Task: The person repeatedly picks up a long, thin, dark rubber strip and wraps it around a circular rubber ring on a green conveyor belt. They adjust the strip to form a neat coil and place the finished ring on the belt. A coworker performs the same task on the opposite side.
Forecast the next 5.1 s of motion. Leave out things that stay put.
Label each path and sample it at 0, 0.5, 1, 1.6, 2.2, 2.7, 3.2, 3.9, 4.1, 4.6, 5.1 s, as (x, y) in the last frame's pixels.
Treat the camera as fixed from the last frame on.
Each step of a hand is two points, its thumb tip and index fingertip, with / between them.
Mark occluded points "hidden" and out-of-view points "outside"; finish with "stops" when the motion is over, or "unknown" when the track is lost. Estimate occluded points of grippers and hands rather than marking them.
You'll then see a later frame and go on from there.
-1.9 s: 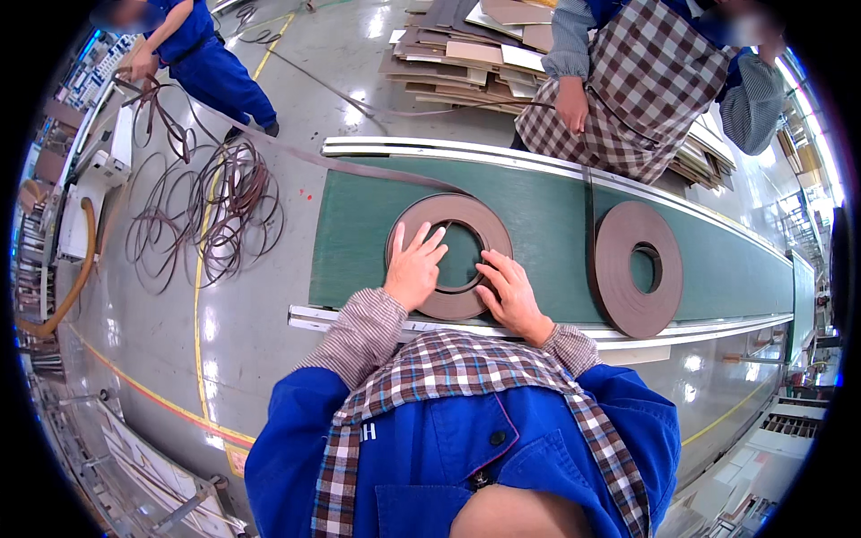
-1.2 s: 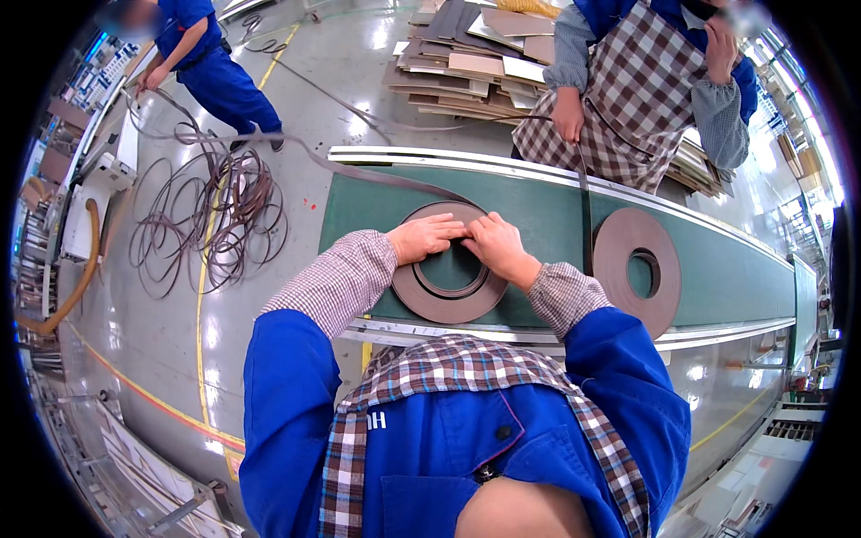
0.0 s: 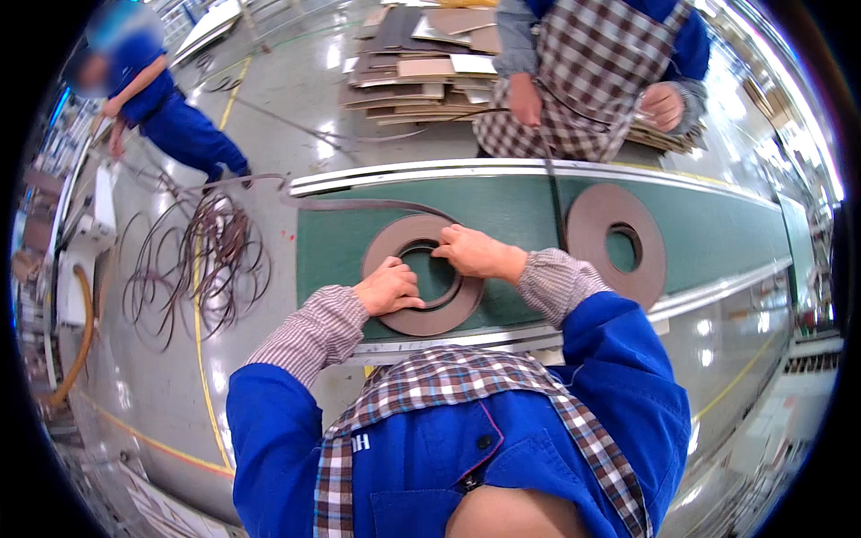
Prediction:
left hand: (419, 308)/(410, 302) (420, 310)/(415, 305) (423, 307)/(418, 302) (418, 291)/(410, 264) (409, 284)/(396, 257) (409, 283)/(396, 258) (417, 286)/(399, 256) (429, 298)/(421, 291) (436, 323)/(424, 309) (442, 339)/(422, 313) (449, 345)/(425, 320)
right hand: (448, 262)/(434, 255) (442, 248)/(438, 246) (457, 280)/(446, 273) (435, 305)/(436, 295) (454, 293)/(448, 282) (458, 286)/(458, 281) (467, 298)/(466, 288) (464, 349)/(464, 333) (472, 343)/(476, 333) (554, 271)/(558, 262) (504, 271)/(481, 251)

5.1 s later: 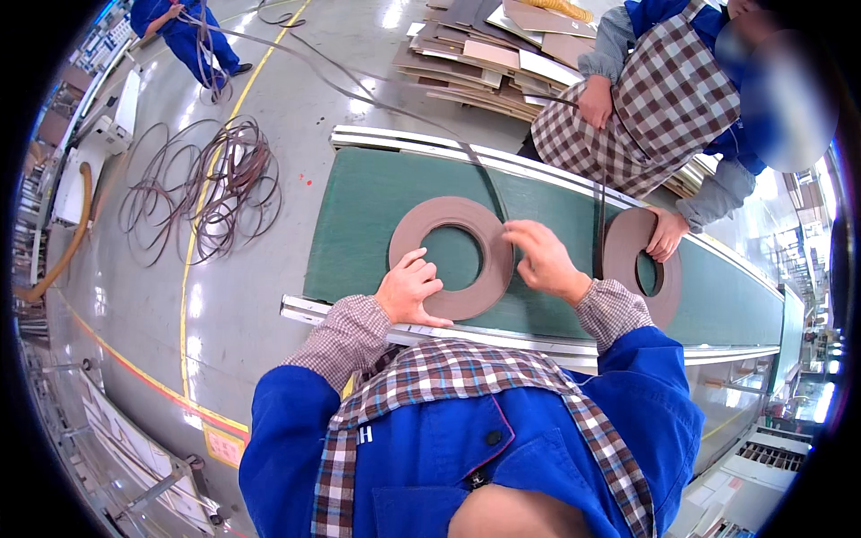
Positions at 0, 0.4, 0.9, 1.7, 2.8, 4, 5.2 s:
brown coil of rubber strip: (451, 258) (460, 250) (456, 251) (438, 243) (432, 242) (432, 241) (440, 247)
left hand: (448, 323)/(431, 291) (415, 293)/(434, 258) (418, 311)/(438, 268) (450, 301)/(437, 268) (432, 286)/(422, 264) (439, 285)/(429, 265) (444, 288)/(433, 269)
right hand: (522, 264)/(505, 238) (461, 312)/(472, 280) (489, 311)/(474, 275) (440, 298)/(454, 268) (457, 305)/(450, 267) (463, 303)/(456, 263) (470, 308)/(460, 271)

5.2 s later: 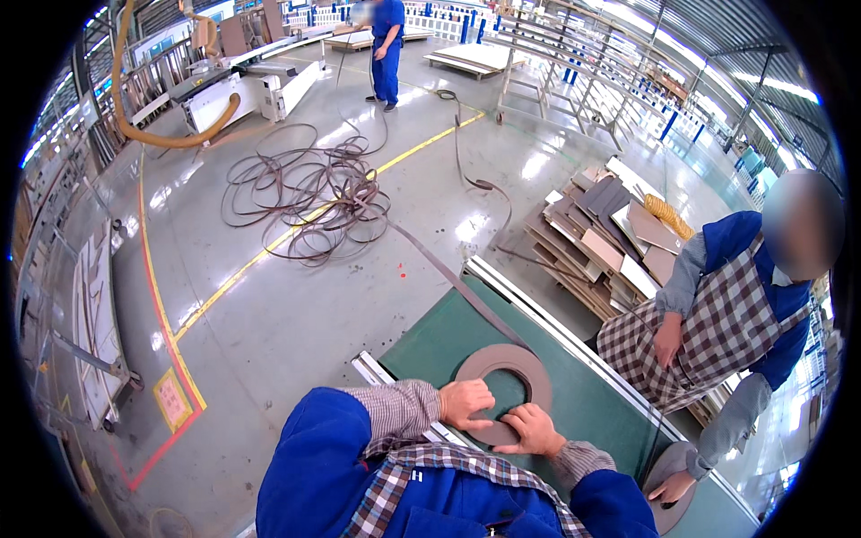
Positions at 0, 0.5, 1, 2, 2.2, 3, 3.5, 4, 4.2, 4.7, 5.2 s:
brown coil of rubber strip: (502, 394) (510, 389) (515, 390) (496, 401) (494, 389) (510, 395) (511, 402) (507, 411) (512, 420) (512, 420) (524, 378)
left hand: (487, 425)/(487, 407) (504, 427)/(505, 407) (489, 387)/(500, 375) (499, 379)/(535, 390) (499, 368)/(530, 362) (496, 401)/(527, 384) (498, 436)/(515, 409) (480, 417)/(480, 407) (495, 401)/(507, 395) (488, 455)/(493, 438) (499, 421)/(521, 392)
right hand: (495, 449)/(505, 419) (487, 455)/(492, 408) (466, 427)/(493, 406) (506, 438)/(539, 435) (526, 406)/(555, 395) (535, 390)/(560, 362) (528, 381)/(562, 346) (520, 395)/(547, 380) (528, 422)/(559, 418) (550, 390)/(580, 376) (531, 407)/(571, 395)

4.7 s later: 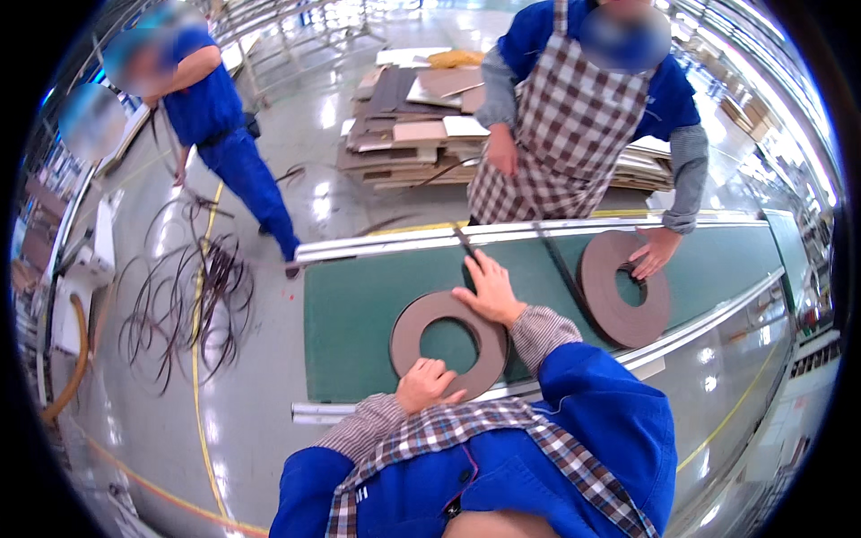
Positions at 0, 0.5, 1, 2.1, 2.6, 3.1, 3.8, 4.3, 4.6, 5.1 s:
brown coil of rubber strip: (448, 347) (420, 310) (425, 313) (417, 324) (406, 327) (417, 336) (408, 332) stops
left hand: (459, 392)/(448, 376) (436, 362)/(430, 322) (485, 351)/(448, 322) (459, 375)/(436, 351) (445, 395)/(424, 347) (394, 391)/(410, 357) (401, 388)/(400, 357) (463, 360)/(436, 339) (379, 383)/(394, 349) (466, 357)/(438, 343)
right hand: (456, 294)/(470, 258) (451, 325)/(475, 283) (480, 303)/(498, 272) (439, 308)/(454, 271) (435, 321)/(455, 281) (444, 318)/(463, 273) (431, 319)/(455, 274) (437, 321)/(458, 279) (436, 319)/(457, 274) (447, 285)/(454, 284)

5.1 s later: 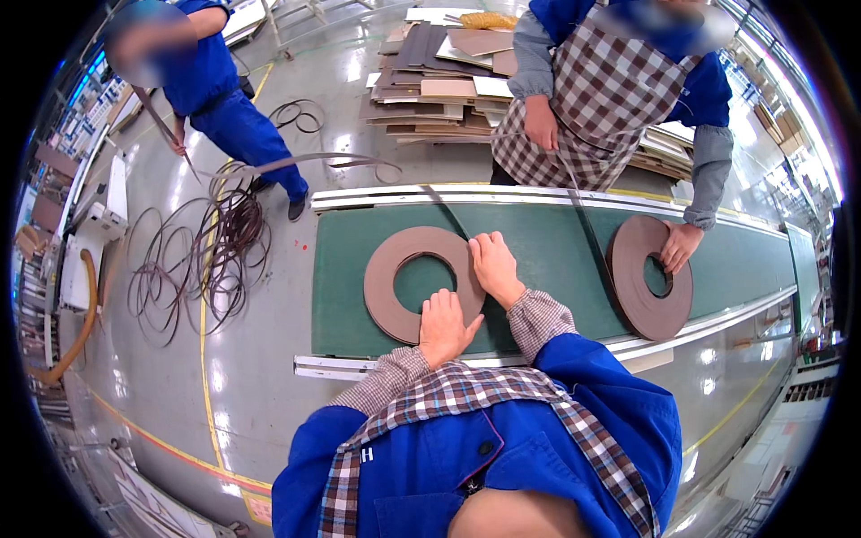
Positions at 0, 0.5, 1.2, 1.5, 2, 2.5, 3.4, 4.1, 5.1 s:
brown coil of rubber strip: (424, 285) (431, 295) (426, 284) (418, 278) (429, 282) (424, 286) (434, 276) (442, 303) (452, 277)
left hand: (482, 321)/(454, 303) (423, 357)/(433, 309) (378, 312)/(402, 300) (465, 326)/(442, 288) (400, 329)/(421, 307) (475, 328)/(450, 300) (480, 326)/(460, 294) (452, 363)/(458, 323) (478, 343)/(460, 301)
right hand: (470, 245)/(477, 244) (485, 244)/(491, 239) (446, 243)/(455, 238) (460, 254)/(465, 248) (449, 262)/(474, 237) (444, 268)/(464, 234) (461, 279)/(493, 241) (468, 286)/(490, 243) (490, 334)/(469, 295)

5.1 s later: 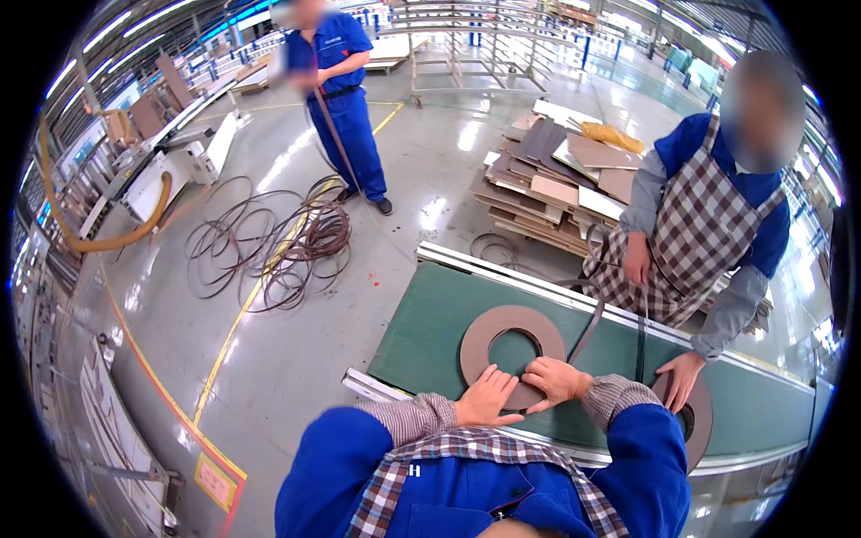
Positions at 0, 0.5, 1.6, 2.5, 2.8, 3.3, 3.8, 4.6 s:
brown coil of rubber strip: (513, 355) (521, 356) (510, 349) (504, 348) (500, 347) (495, 361) (482, 353) (480, 339)
left hand: (513, 418)/(511, 377) (502, 383)/(504, 362) (491, 379)/(493, 363) (492, 387)/(485, 365) (516, 407)/(504, 369) (464, 415)/(481, 384) (514, 417)/(497, 371) (451, 403)/(473, 358)
right hand: (525, 413)/(520, 375) (522, 417)/(526, 378) (484, 404)/(501, 377) (501, 412)/(505, 393) (534, 410)/(539, 404) (549, 382)/(541, 338) (539, 380)/(516, 332) (525, 345)/(542, 328)

